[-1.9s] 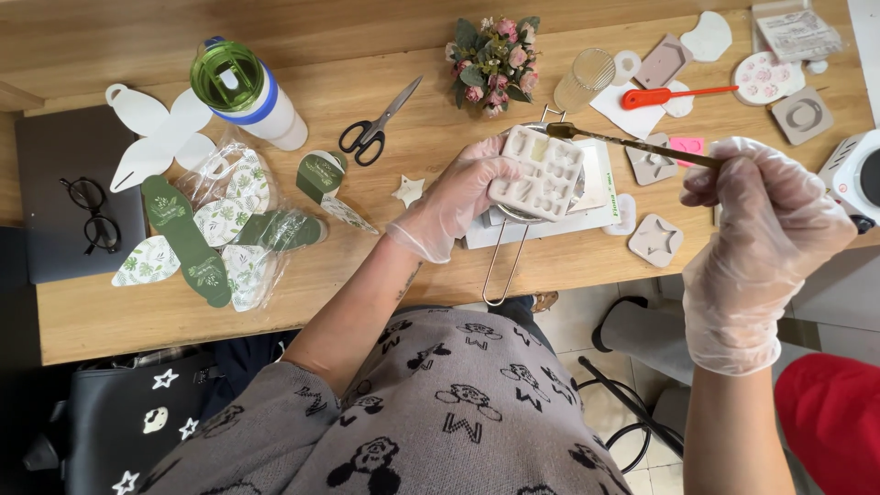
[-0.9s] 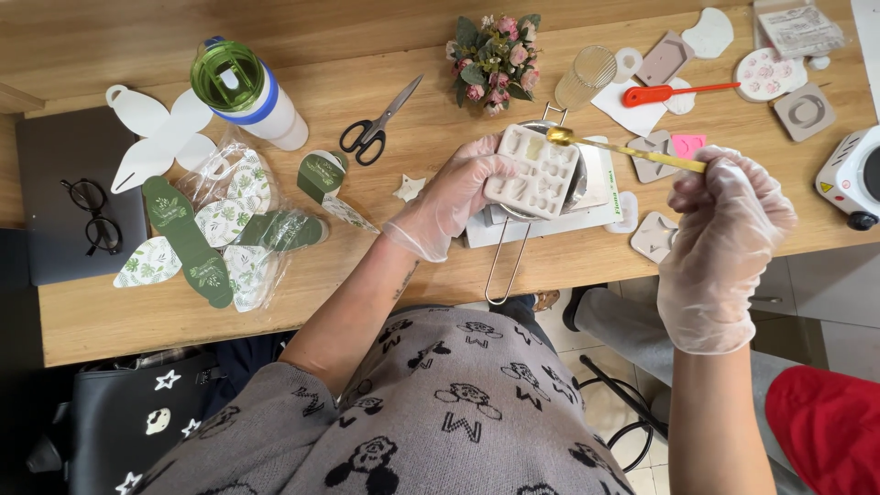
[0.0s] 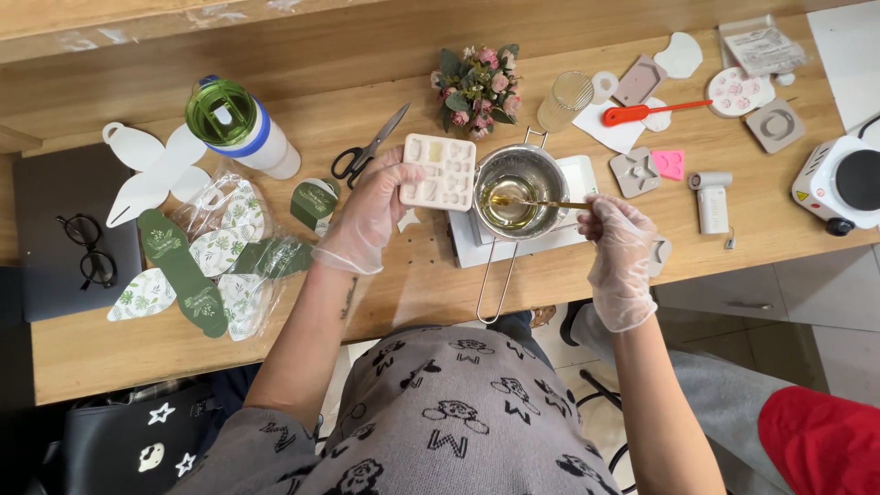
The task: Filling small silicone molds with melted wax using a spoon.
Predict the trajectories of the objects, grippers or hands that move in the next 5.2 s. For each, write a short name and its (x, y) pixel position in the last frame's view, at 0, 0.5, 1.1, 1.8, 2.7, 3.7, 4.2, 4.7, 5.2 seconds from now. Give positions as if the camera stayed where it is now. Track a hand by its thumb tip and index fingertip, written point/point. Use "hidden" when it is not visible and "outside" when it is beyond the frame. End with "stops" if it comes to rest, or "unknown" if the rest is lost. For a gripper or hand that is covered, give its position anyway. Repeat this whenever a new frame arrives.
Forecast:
white multi-cavity silicone mold: (439, 172) (509, 194) (520, 198) (520, 196) (445, 184) (505, 195) stops
long gold spoon: (547, 203) (603, 175) (606, 173) (612, 173) (537, 207) (575, 175) (581, 169) (588, 167) (627, 165)
left hand: (424, 177)/(423, 150) (486, 196)/(498, 170) (498, 198)/(516, 167) (495, 200)/(514, 163) (431, 188)/(433, 160) (480, 196)/(496, 170) (485, 192)/(502, 166) (487, 192)/(504, 165) (481, 194)/(497, 167)
right hand: (598, 204)/(593, 197) (685, 178)/(675, 175) (689, 182)/(678, 178) (700, 185)/(691, 178) (587, 204)/(583, 197) (654, 174)/(643, 170) (662, 171)/(648, 168) (672, 172)/(660, 166) (718, 178)/(710, 174)

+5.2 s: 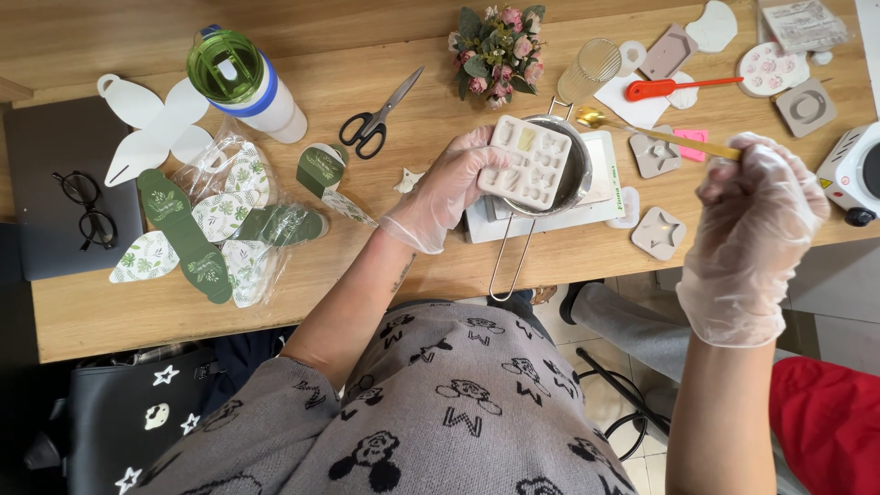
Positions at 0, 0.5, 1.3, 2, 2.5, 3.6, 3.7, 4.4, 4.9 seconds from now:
white multi-cavity silicone mold: (524, 162) (488, 163) (500, 160) (503, 161) (489, 158) (522, 164) (521, 164) (518, 161) (476, 157)
long gold spoon: (660, 136) (580, 168) (579, 172) (573, 168) (575, 183) (623, 161) (623, 161) (635, 159) (562, 162)
left hand: (498, 164)/(515, 136) (476, 164)/(482, 135) (480, 162)/(491, 129) (483, 167)/(495, 131) (470, 164)/(481, 131) (490, 170)/(512, 135) (491, 169)/(513, 136) (489, 167)/(513, 134) (462, 163)/(470, 131)
right hand: (759, 152)/(752, 147) (620, 170)/(615, 157) (618, 165)/(606, 157) (614, 163)/(603, 157) (630, 183)/(622, 176) (710, 167)/(697, 164) (711, 168)/(697, 164) (725, 177)/(716, 169) (609, 166)/(598, 160)

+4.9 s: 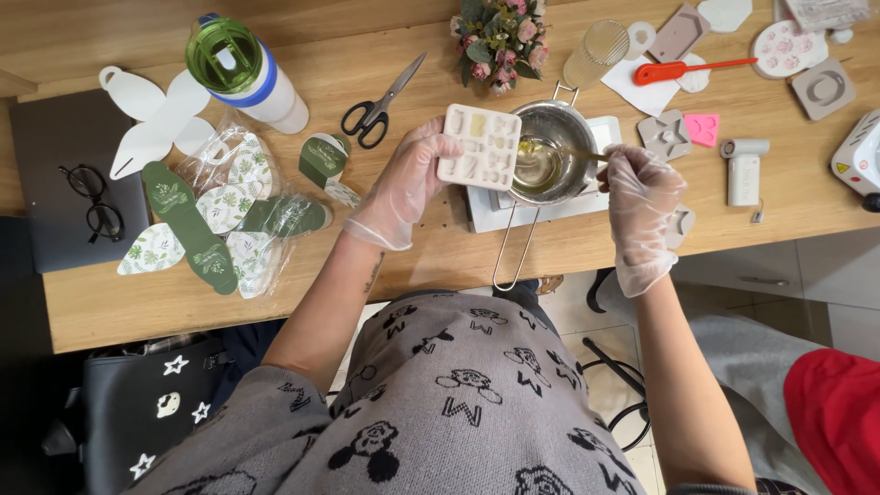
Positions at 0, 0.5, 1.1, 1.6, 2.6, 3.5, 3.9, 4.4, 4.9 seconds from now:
white multi-cavity silicone mold: (478, 147) (486, 144) (523, 151) (523, 149) (522, 149) (519, 149) (507, 148) (512, 149) (525, 151)
long gold spoon: (568, 151) (605, 160) (621, 153) (615, 151) (611, 154) (662, 141) (582, 168) (637, 160) (628, 151)
left hand: (464, 153)/(473, 119) (459, 154)/(479, 122) (493, 156)/(516, 123) (493, 156)/(515, 123) (493, 155)/(515, 119) (490, 154)/(514, 123) (489, 153)/(501, 117) (482, 157)/(505, 124) (495, 158)/(518, 123)
right hand: (616, 156)/(606, 150) (673, 161)/(667, 159) (708, 161)/(696, 155) (697, 163)/(682, 153) (690, 173)/(684, 165) (734, 173)/(723, 156) (623, 163)/(614, 158) (713, 166)/(710, 165) (717, 161)/(705, 160)

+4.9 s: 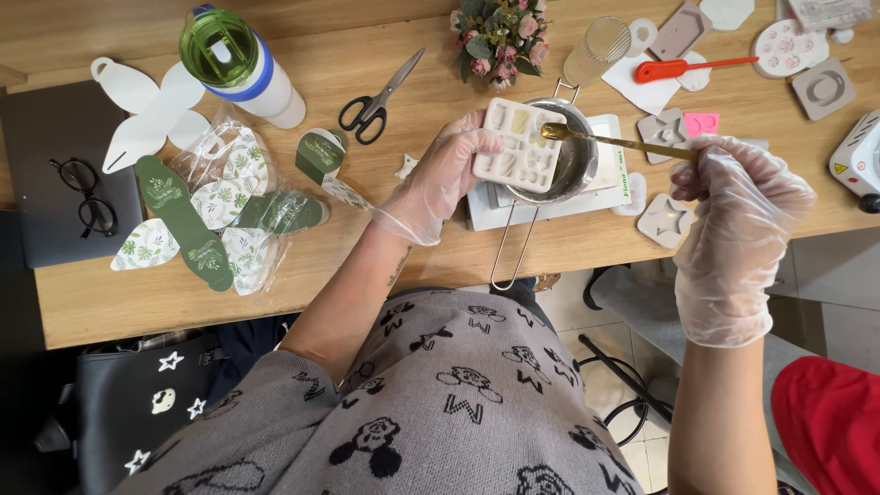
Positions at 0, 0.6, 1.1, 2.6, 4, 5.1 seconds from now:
white multi-cavity silicone mold: (520, 144) (519, 142) (519, 142) (493, 137) (521, 142) (513, 145)
left hand: (490, 151)/(513, 116) (489, 148)/(510, 118) (489, 148)/(512, 119) (464, 145)/(484, 115) (491, 148)/(514, 112) (483, 152)/(506, 118)
right hand: (712, 152)/(700, 150) (718, 165)/(709, 157) (717, 166)/(713, 162) (709, 158)/(706, 154) (712, 164)/(705, 154) (684, 170)/(679, 161)

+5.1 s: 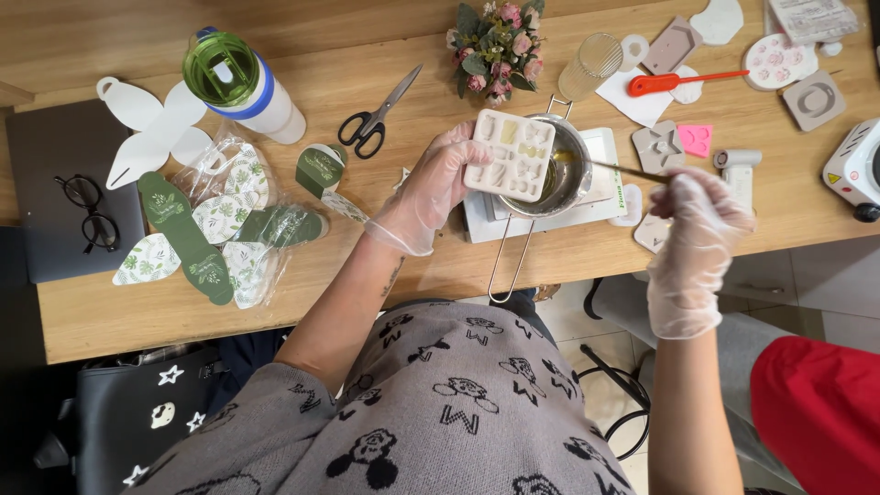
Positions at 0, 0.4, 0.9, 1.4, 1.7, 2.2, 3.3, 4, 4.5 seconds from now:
white multi-cavity silicone mold: (510, 155) (502, 157) (493, 158) (505, 160) (497, 170) (494, 240) (486, 218) (480, 164) (503, 160)
long gold spoon: (615, 168) (574, 168) (563, 180) (563, 180) (563, 180) (563, 180) (547, 168) (559, 167) (611, 170)
left hand: (481, 163)/(503, 129) (484, 163)/(496, 128) (475, 164)/(486, 126) (478, 169)/(492, 133) (476, 183)/(477, 148) (481, 260)/(468, 224) (473, 228)/(466, 196) (459, 173)/(472, 137) (472, 164)/(495, 137)
right hand: (678, 179)/(673, 170) (615, 175)/(609, 163) (630, 175)/(640, 157) (687, 201)/(682, 196) (681, 193)/(683, 181) (621, 216)/(597, 191) (581, 167)/(587, 154) (608, 168)/(597, 161) (677, 186)/(670, 178)

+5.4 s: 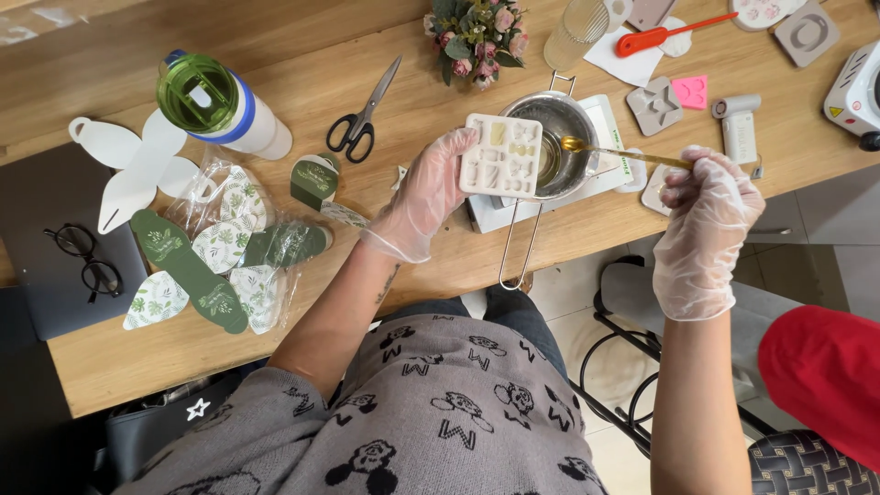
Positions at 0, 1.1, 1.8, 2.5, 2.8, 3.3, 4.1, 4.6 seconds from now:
white multi-cavity silicone mold: (500, 155) (500, 151) (498, 152) (499, 152) (492, 151) (494, 147) (501, 148) (528, 157)
long gold spoon: (628, 154) (586, 150) (584, 140) (569, 166) (586, 150) (572, 165) (638, 146) (604, 147)
left hand: (469, 137)/(494, 132) (475, 126)/(487, 117) (473, 126)/(483, 119) (477, 128)/(485, 121) (469, 129)/(476, 120) (472, 120)/(481, 113) (471, 132)/(495, 125) (482, 114)/(523, 119)
right hand: (703, 161)/(693, 152) (629, 157)/(622, 143) (621, 149)/(609, 139) (610, 171)/(601, 159) (637, 164)/(630, 151) (613, 168)/(604, 157) (719, 163)/(712, 149) (691, 160)/(681, 147)

